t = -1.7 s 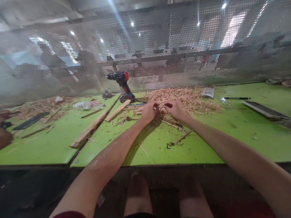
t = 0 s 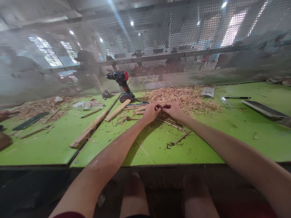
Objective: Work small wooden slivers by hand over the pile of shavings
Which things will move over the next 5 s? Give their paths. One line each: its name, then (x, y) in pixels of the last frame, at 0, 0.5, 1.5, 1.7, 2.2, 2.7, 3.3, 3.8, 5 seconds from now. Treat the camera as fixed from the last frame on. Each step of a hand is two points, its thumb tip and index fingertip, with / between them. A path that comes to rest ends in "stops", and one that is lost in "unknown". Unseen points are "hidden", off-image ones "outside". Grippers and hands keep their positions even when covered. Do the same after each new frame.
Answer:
right hand: (163, 109)/(161, 111) (162, 110)/(162, 111) (162, 108)/(163, 111) (161, 107)/(162, 110) (162, 108)/(161, 108) (161, 106)/(161, 109) (159, 107)/(163, 109) (167, 101)/(169, 106) (166, 104)/(162, 106)

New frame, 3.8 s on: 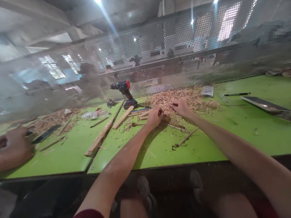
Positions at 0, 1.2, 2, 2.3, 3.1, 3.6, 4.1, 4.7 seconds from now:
left hand: (161, 113)/(162, 114) (163, 110)/(165, 108) (159, 108)/(159, 111) (155, 106)/(157, 108) (159, 110)/(161, 111) stops
right hand: (168, 105)/(171, 109) (167, 107)/(164, 109) (164, 109)/(165, 109) (166, 109)/(167, 110) (165, 109)/(165, 111) (164, 111)/(163, 112) stops

